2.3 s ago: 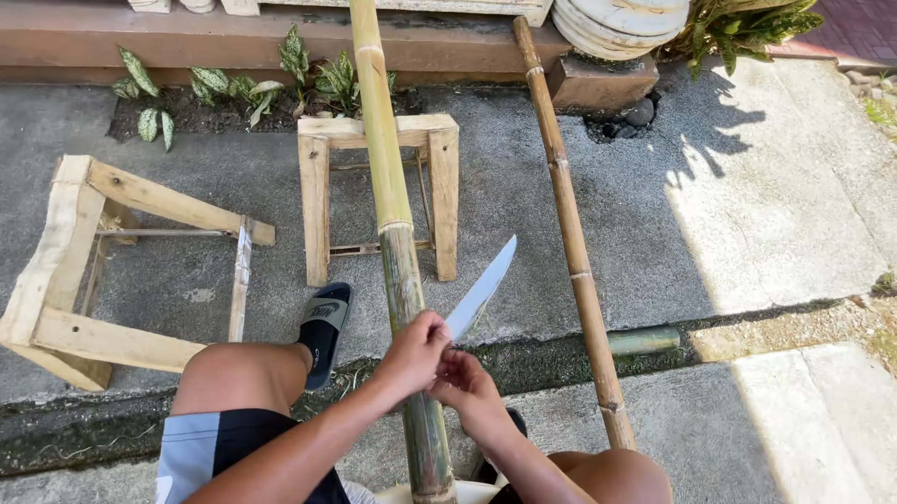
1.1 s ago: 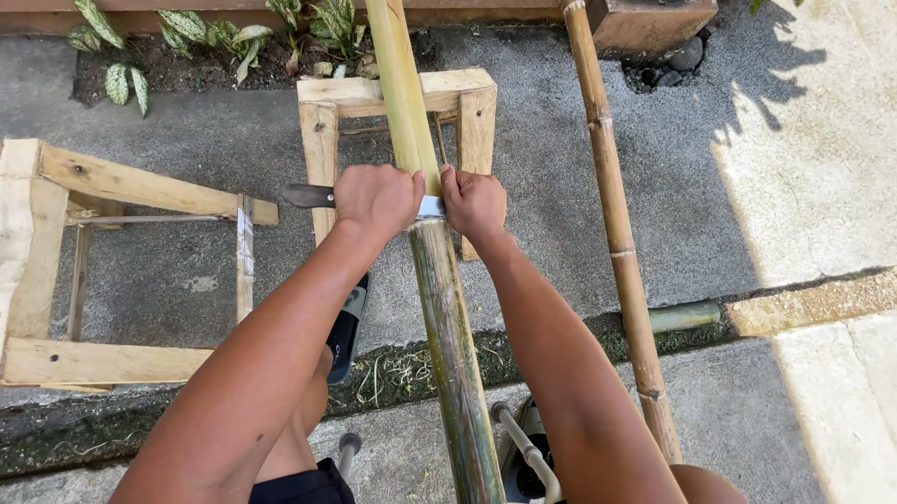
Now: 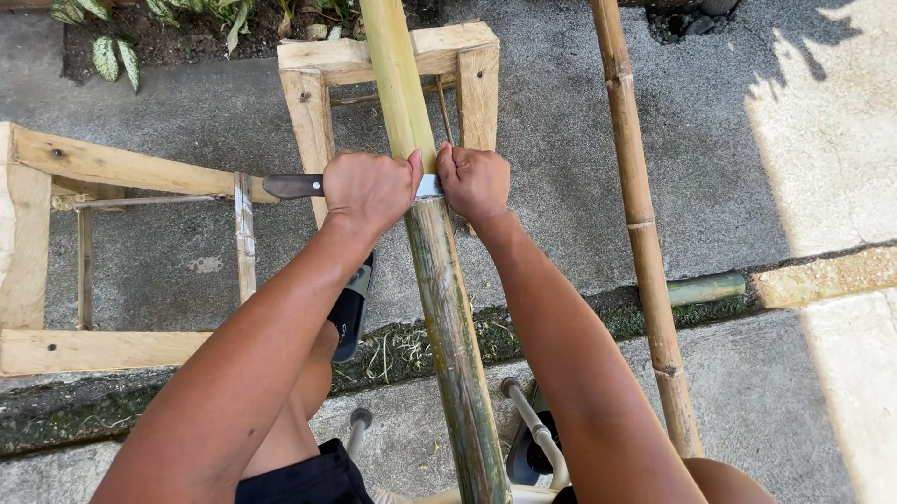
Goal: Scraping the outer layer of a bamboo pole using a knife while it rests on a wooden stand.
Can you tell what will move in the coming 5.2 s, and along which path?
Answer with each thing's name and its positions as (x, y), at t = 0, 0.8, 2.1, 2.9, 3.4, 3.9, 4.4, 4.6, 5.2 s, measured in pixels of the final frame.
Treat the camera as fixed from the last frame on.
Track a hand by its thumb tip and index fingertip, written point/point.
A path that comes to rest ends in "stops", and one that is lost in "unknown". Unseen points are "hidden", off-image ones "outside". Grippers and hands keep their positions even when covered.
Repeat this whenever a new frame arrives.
knife with dark wooden handle: (385, 186) (387, 206) (398, 329) (441, 482) (421, 283) (401, 187) (396, 187) (396, 193) (396, 234)
left hand: (419, 158)/(391, 196) (419, 177)/(393, 216) (424, 298)/(395, 329) (467, 448)/(440, 471) (441, 251)/(416, 287) (427, 153)/(406, 191) (425, 156)/(407, 195) (423, 161)/(405, 199) (421, 201)/(402, 236)
right hand: (441, 142)/(451, 171) (441, 164)/(451, 193) (449, 279)/(460, 306) (490, 430)/(504, 455) (468, 243)/(482, 272) (455, 143)/(464, 172) (451, 150)/(462, 180) (451, 154)/(462, 184) (450, 191)/(461, 220)

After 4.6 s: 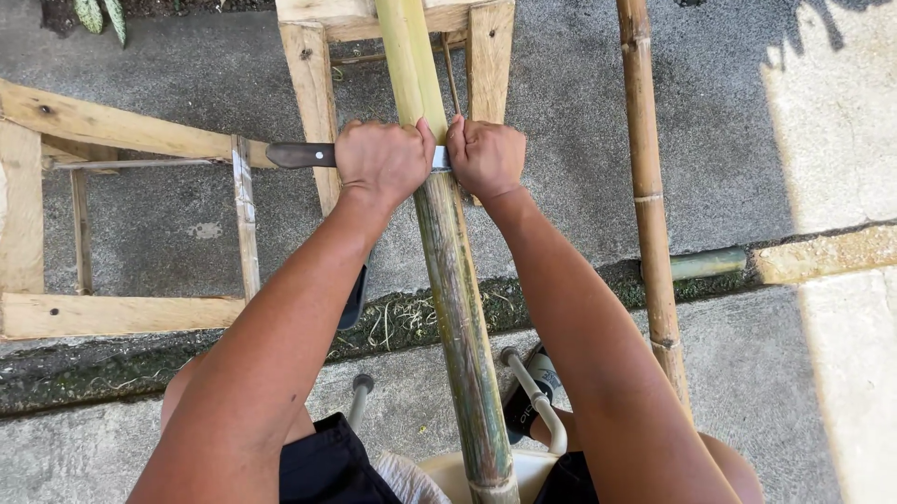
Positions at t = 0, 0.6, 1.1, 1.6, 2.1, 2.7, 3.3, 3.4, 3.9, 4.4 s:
knife with dark wooden handle: (395, 157) (395, 200) (400, 230) (415, 314) (443, 418) (399, 157) stops
left hand: (425, 123)/(405, 164) (422, 165)/(402, 202) (423, 198)/(405, 227) (438, 285)/(417, 308) (471, 391)/(448, 412) (431, 124)/(403, 161) stops
right hand: (453, 116)/(464, 149) (452, 156)/(463, 187) (452, 187)/(463, 216) (469, 273)/(480, 299) (493, 373)/(505, 394) (459, 121)/(469, 154) (456, 111)/(469, 145) stops

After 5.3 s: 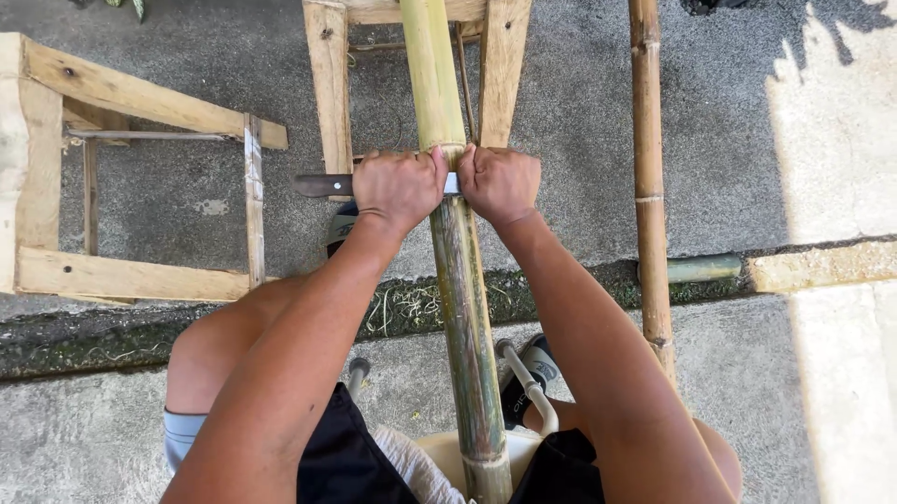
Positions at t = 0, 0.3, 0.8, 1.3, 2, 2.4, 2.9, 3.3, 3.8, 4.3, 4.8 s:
knife with dark wooden handle: (416, 183) (418, 202) (421, 225) (422, 290) (436, 358) (422, 181) (418, 134) (417, 144) (415, 173) (418, 215) (421, 227)
left hand: (438, 149)/(418, 183) (441, 169)/(421, 202) (442, 194)/(424, 224) (444, 258)/(424, 283) (456, 334)/(439, 362) (446, 146)/(422, 193) (450, 97)/(430, 133) (447, 110)/(423, 152) (442, 138)/(420, 174) (444, 184)/(423, 217) (447, 196)/(425, 231)
right hand: (465, 143)/(475, 173) (468, 160)/(478, 190) (472, 186)/(482, 215) (471, 252)/(483, 278) (482, 332)/(498, 357) (469, 134)/(484, 171) (475, 86)/(485, 122) (472, 98)/(478, 131) (466, 124)/(476, 154) (470, 169)/(478, 198) (472, 185)/(481, 212)

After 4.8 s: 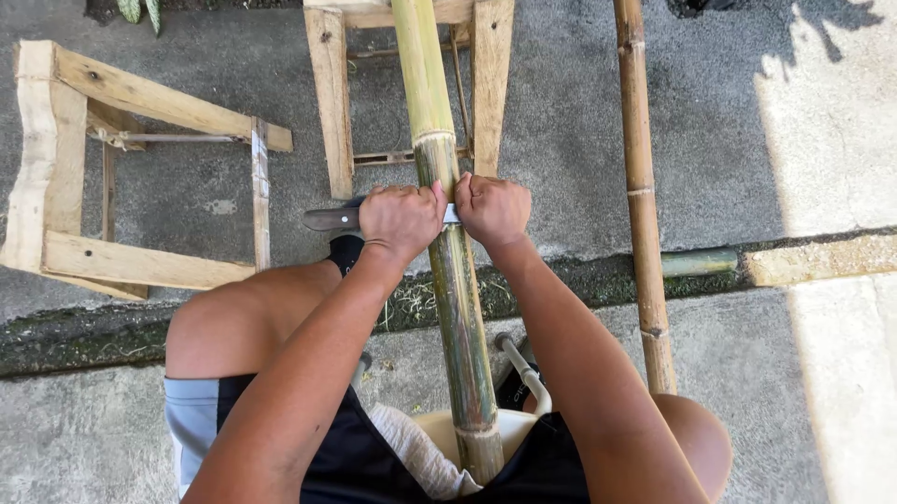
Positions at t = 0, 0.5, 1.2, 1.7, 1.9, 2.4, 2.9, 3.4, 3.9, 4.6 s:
knife with dark wooden handle: (416, 214) (421, 268) (427, 305) (432, 306) (434, 298) (435, 286) (439, 347) (410, 152) (411, 134) (412, 133)
left hand: (438, 185)/(419, 218) (443, 240)/(423, 266) (447, 275)/(429, 301) (455, 277)/(436, 305) (454, 268)/(436, 296) (459, 265)/(439, 297) (458, 316)/(445, 343) (427, 116)/(418, 161) (427, 95)/(419, 134) (427, 95)/(416, 133)
right hand: (461, 174)/(470, 200) (468, 229)/(475, 255) (476, 264)/(482, 287) (483, 265)/(490, 290) (481, 258)/(488, 282) (485, 251)/(493, 280) (483, 309)/(493, 333) (451, 110)/(465, 137) (448, 89)/(464, 115) (451, 91)/(465, 115)

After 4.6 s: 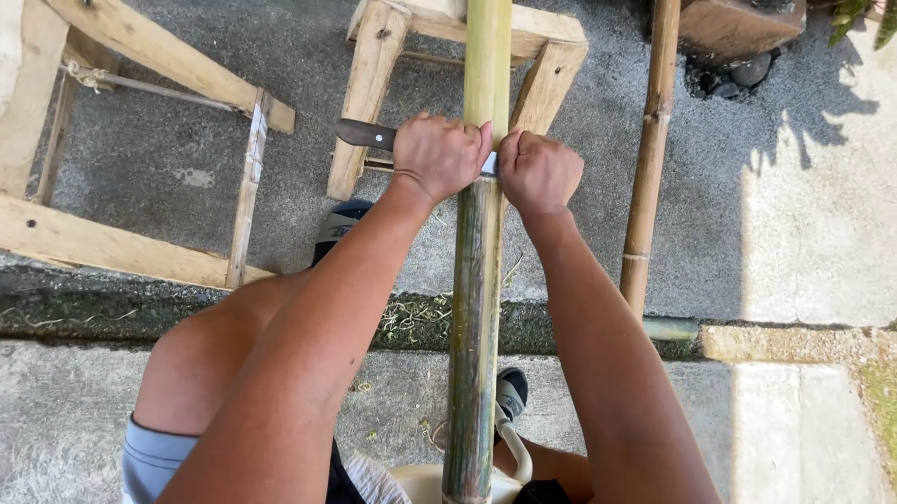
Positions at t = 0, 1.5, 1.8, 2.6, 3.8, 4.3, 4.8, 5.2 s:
knife with dark wooden handle: (457, 155) (451, 227) (446, 264) (444, 249) (454, 219) (434, 345) (440, 280) (451, 162)
left hand: (489, 123)/(461, 157) (478, 200)/(451, 231) (475, 239)/(448, 266) (475, 221)/(447, 251) (486, 194)/(455, 226) (466, 323)/(437, 343) (467, 251)/(440, 284) (474, 129)/(457, 161)
right hand: (515, 125)/(518, 153) (507, 198)/(512, 223) (502, 236)/(505, 264) (503, 221)/(507, 247) (514, 195)/(519, 222) (491, 320)/(494, 344) (496, 247)/(502, 281) (505, 124)/(512, 154)

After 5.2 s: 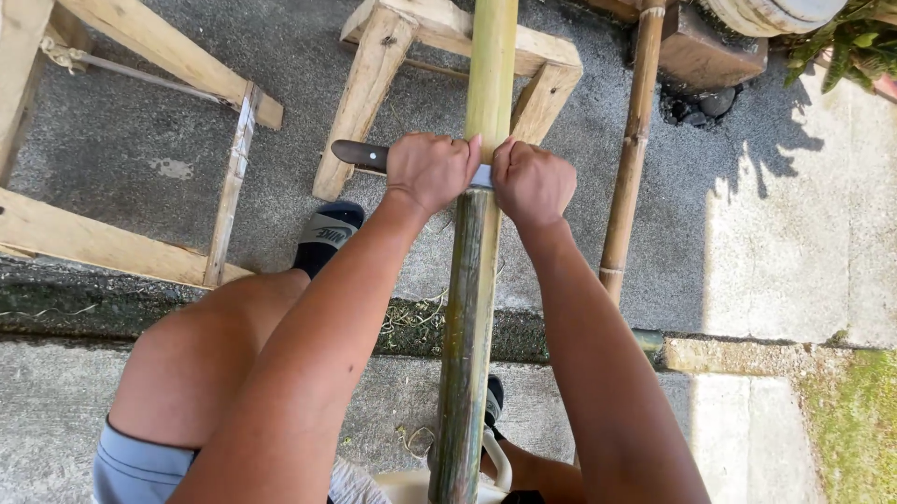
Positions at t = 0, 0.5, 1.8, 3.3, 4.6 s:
knife with dark wooden handle: (451, 171) (451, 171) (407, 457) (452, 173) (404, 444)
left hand: (477, 140)/(456, 170) (476, 138)/(455, 167) (430, 420)/(411, 444) (478, 142)/(456, 174) (428, 413)/(409, 436)
right hand: (507, 138)/(511, 167) (506, 138)/(511, 169) (462, 420)/(467, 445) (507, 141)/(512, 171) (460, 409)/(466, 438)

